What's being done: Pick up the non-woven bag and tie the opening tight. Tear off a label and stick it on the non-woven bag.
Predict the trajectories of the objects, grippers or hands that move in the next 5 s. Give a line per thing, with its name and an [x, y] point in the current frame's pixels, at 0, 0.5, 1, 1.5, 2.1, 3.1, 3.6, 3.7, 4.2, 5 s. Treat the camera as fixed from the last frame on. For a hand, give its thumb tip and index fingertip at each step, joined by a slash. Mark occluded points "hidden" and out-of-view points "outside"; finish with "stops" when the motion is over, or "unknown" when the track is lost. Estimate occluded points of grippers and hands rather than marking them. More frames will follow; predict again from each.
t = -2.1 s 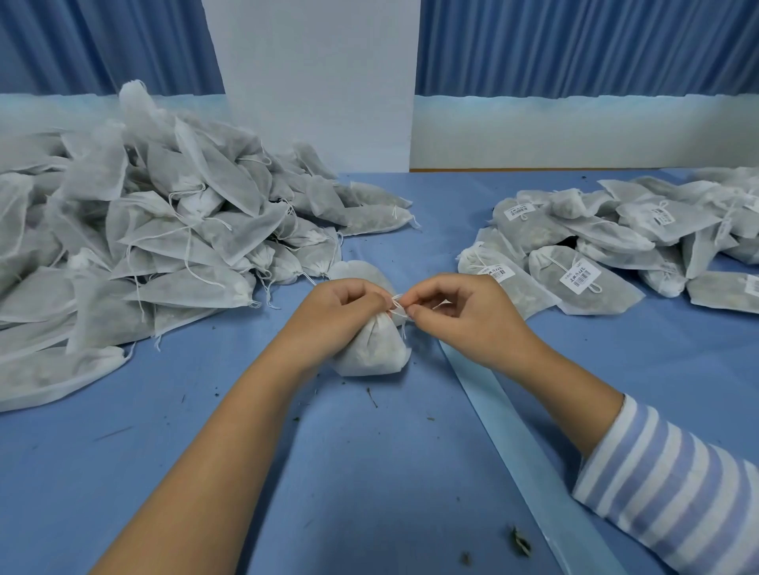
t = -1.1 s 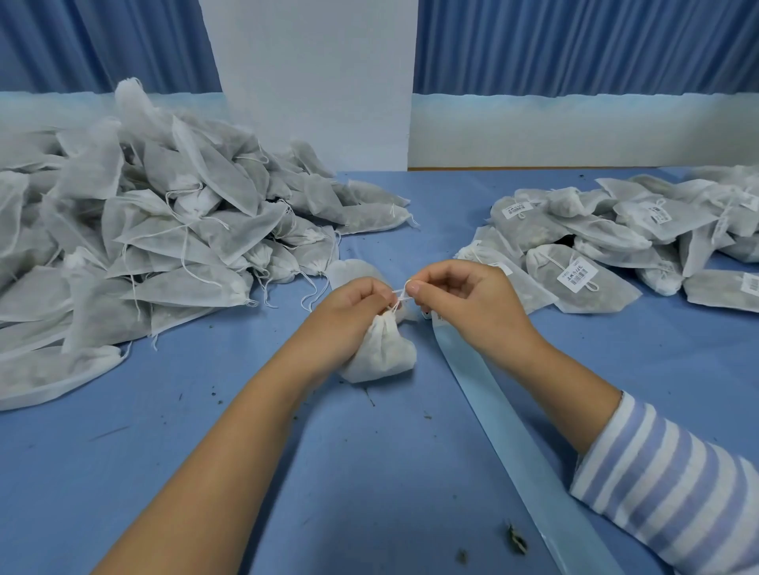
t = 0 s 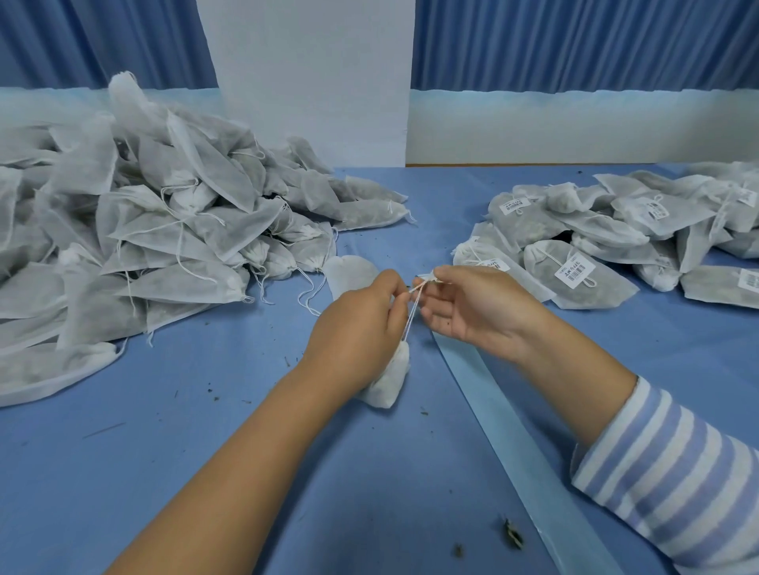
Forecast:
white non-woven drawstring bag: [387, 373] [387, 370] [395, 329] [370, 314] [381, 313] [386, 340] [393, 345] [391, 344] [395, 347] [402, 351]
label roll with blue backing strip: [451, 347] [451, 347] [451, 347] [451, 347] [451, 347] [444, 322] [449, 328] [447, 326] [447, 326] [463, 345]
white barcode label: hidden hidden [444, 308] hidden hidden [444, 340] [446, 354] [445, 353] [448, 351] [436, 253]
left hand: [405, 290]/[402, 300] [395, 281]/[389, 290] [415, 336]/[405, 312] [355, 262]/[348, 293] [389, 293]/[386, 295] [394, 323]/[397, 318] [401, 336]/[408, 333] [402, 335]/[408, 333] [400, 336]/[411, 339] [415, 333]/[424, 322]
right hand: [426, 274]/[421, 276] [426, 285]/[428, 290] [463, 245]/[466, 248] [391, 297]/[385, 299] [402, 303]/[394, 306] [446, 350]/[433, 328] [447, 357]/[438, 332] [445, 357]/[439, 335] [449, 353]/[446, 339] [432, 290]/[436, 266]

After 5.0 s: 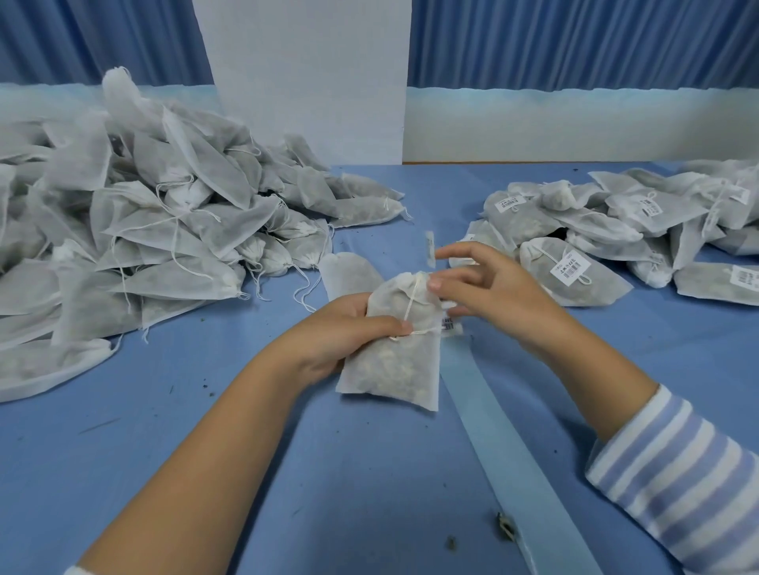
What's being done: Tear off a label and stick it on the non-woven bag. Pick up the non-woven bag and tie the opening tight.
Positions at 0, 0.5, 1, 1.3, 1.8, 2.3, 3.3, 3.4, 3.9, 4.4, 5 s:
white non-woven drawstring bag: [397, 346] [407, 332] [404, 344] [405, 347] [402, 323] [396, 303] [500, 244] [499, 242] [505, 233] stops
white non-woven drawstring bag: [349, 276] [349, 276] [349, 276] [349, 276] [349, 276] [349, 276] [364, 283] [364, 282] [352, 242] [378, 271] [354, 295]
white barcode label: [431, 249] [442, 226] [412, 306] [414, 314] [403, 300] [392, 278] [504, 232] [503, 232] [501, 229] stops
left hand: [410, 329]/[419, 318] [416, 321]/[405, 325] [421, 336]/[413, 327] [422, 337]/[414, 329] [397, 281]/[405, 296] [379, 262]/[391, 289] [376, 313]/[362, 271] [372, 307]/[363, 267] [305, 253]/[326, 251] [322, 242]/[331, 247] [368, 303]/[376, 283]
right hand: [427, 285]/[431, 262] [437, 260]/[442, 237] [423, 299]/[422, 313] [422, 312]/[425, 319] [406, 290]/[423, 283] [401, 286]/[412, 271] [492, 262]/[508, 256] [491, 261]/[508, 257] [468, 249]/[472, 233] [411, 277]/[407, 261] [414, 310]/[407, 309]

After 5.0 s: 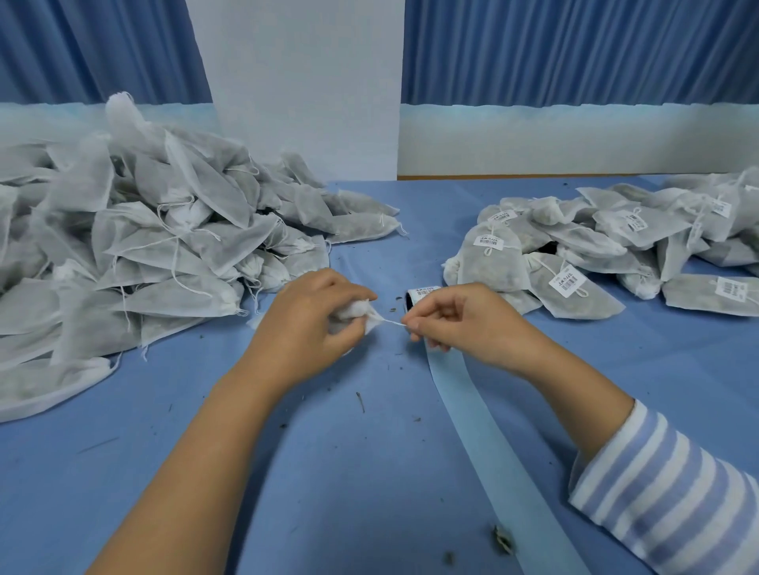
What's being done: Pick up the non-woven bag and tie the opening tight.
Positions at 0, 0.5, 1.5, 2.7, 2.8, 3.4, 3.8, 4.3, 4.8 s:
white non-woven drawstring bag: [351, 315] [354, 332] [367, 373] [372, 356] [370, 356] [368, 353] [367, 352] [365, 350] [366, 375]
left hand: [365, 319]/[372, 299] [386, 332]/[386, 334] [391, 342]/[407, 357] [398, 316]/[397, 328] [394, 317]/[394, 329] [390, 313]/[396, 321] [394, 311]/[402, 320] [386, 304]/[397, 314] [390, 325]/[416, 333]
right hand: [409, 325]/[403, 324] [414, 305]/[416, 300] [408, 307]/[402, 301] [397, 323]/[412, 317] [400, 320]/[404, 310] [400, 315]/[393, 322] [404, 314]/[403, 307] [399, 311]/[397, 312] [404, 302]/[403, 304]

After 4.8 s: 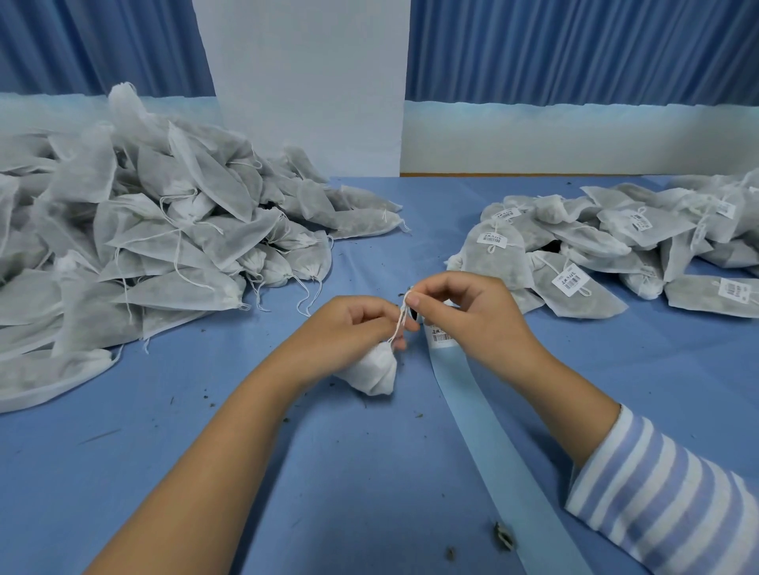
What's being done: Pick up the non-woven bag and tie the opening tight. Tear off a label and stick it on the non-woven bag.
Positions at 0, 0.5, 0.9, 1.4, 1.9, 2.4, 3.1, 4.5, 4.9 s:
white non-woven drawstring bag: [371, 370] [382, 386] [388, 376] [375, 313] [375, 312] [381, 312] [384, 323] [406, 346] [401, 342]
white barcode label: [441, 336] [441, 336] [441, 336] [441, 336] [441, 336] [441, 336] [442, 356] [449, 345] [445, 357]
left hand: [393, 321]/[419, 329] [412, 312]/[422, 322] [413, 302]/[424, 303] [377, 305]/[369, 310] [358, 272]/[375, 286] [384, 300]/[386, 297] [389, 311]/[383, 303] [405, 327]/[418, 327] [402, 325]/[419, 327]
right hand: [407, 298]/[407, 300] [436, 285]/[441, 291] [438, 275]/[443, 281] [458, 258]/[461, 264] [391, 325]/[387, 324] [433, 309]/[427, 308] [435, 359]/[430, 352] [436, 358]/[440, 340] [449, 348]/[446, 351]

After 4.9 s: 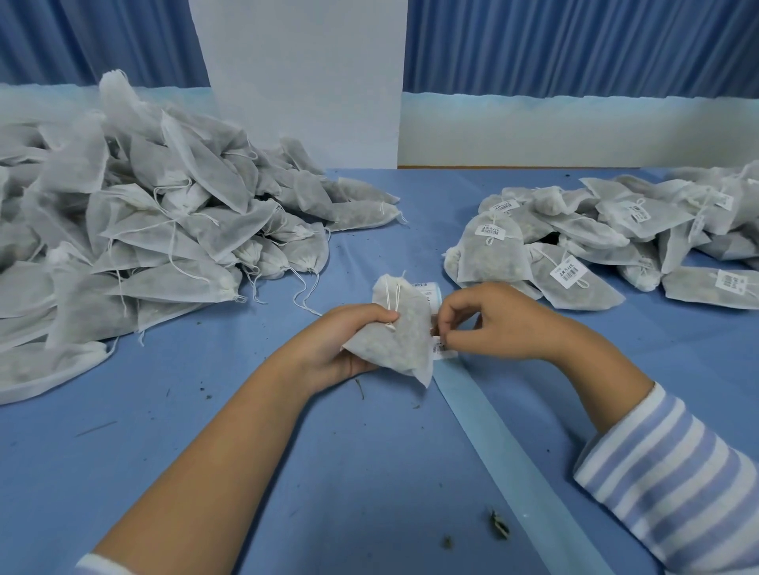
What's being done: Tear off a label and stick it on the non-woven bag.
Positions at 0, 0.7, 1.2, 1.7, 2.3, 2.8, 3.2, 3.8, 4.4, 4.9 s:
white non-woven drawstring bag: [398, 333] [420, 366] [411, 342] [403, 344] [405, 337] [403, 317] [395, 301] [490, 252] [490, 241] [484, 238]
white barcode label: [442, 347] [417, 230] [429, 250] [418, 321] [412, 317] [408, 293] [392, 279] [487, 243] [484, 236] [472, 239]
left hand: [399, 316]/[417, 318] [435, 348]/[440, 334] [414, 335]/[414, 333] [411, 336]/[410, 329] [411, 303]/[405, 321] [392, 283]/[402, 297] [372, 274]/[387, 289] [322, 279]/[339, 281] [311, 285]/[322, 282] [342, 315]/[348, 317]
right hand: [447, 339]/[443, 342] [414, 304]/[418, 243] [441, 258]/[441, 250] [420, 309]/[419, 314] [406, 307]/[407, 275] [416, 277]/[422, 254] [410, 291]/[425, 242] [492, 269]/[484, 267] [487, 279]/[492, 253] [468, 277]/[458, 268]

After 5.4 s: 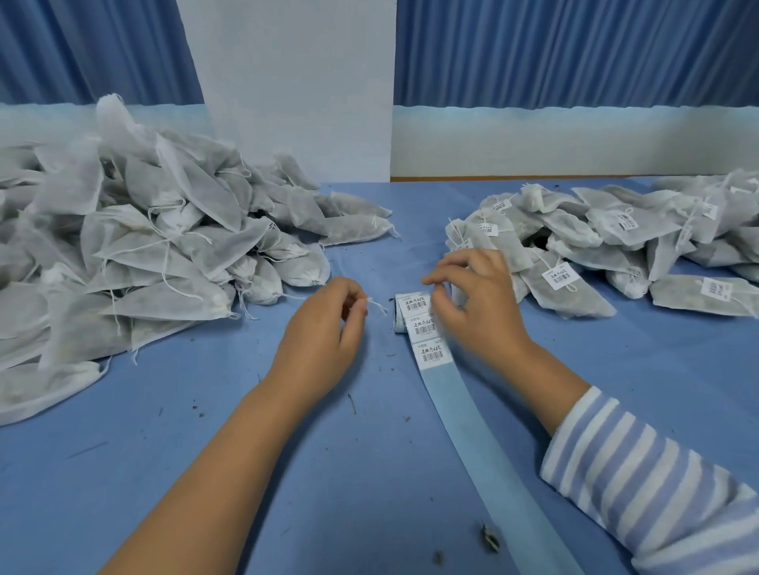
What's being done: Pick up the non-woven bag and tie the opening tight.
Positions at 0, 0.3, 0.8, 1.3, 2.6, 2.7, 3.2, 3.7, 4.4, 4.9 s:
white non-woven drawstring bag: [264, 282] [283, 299] [272, 287] hidden [332, 344] [335, 345] [344, 354] stops
white non-woven drawstring bag: [304, 267] [326, 285] [319, 276] stops
left hand: [362, 301]/[364, 304] [404, 326]/[405, 329] [324, 319]/[324, 320] [355, 296]/[358, 290] [359, 297]/[370, 285] [375, 311]/[384, 309] [374, 303]/[384, 315] [379, 303]/[382, 313] [378, 309]/[376, 320] [373, 313]/[372, 324]
right hand: [436, 286]/[425, 281] [392, 333]/[386, 334] [381, 327]/[367, 321] [360, 330]/[365, 302] [387, 305]/[383, 313] [400, 292]/[394, 291] [413, 295]/[408, 290] [377, 308]/[372, 304] [380, 318]/[377, 302] [383, 317]/[376, 316]

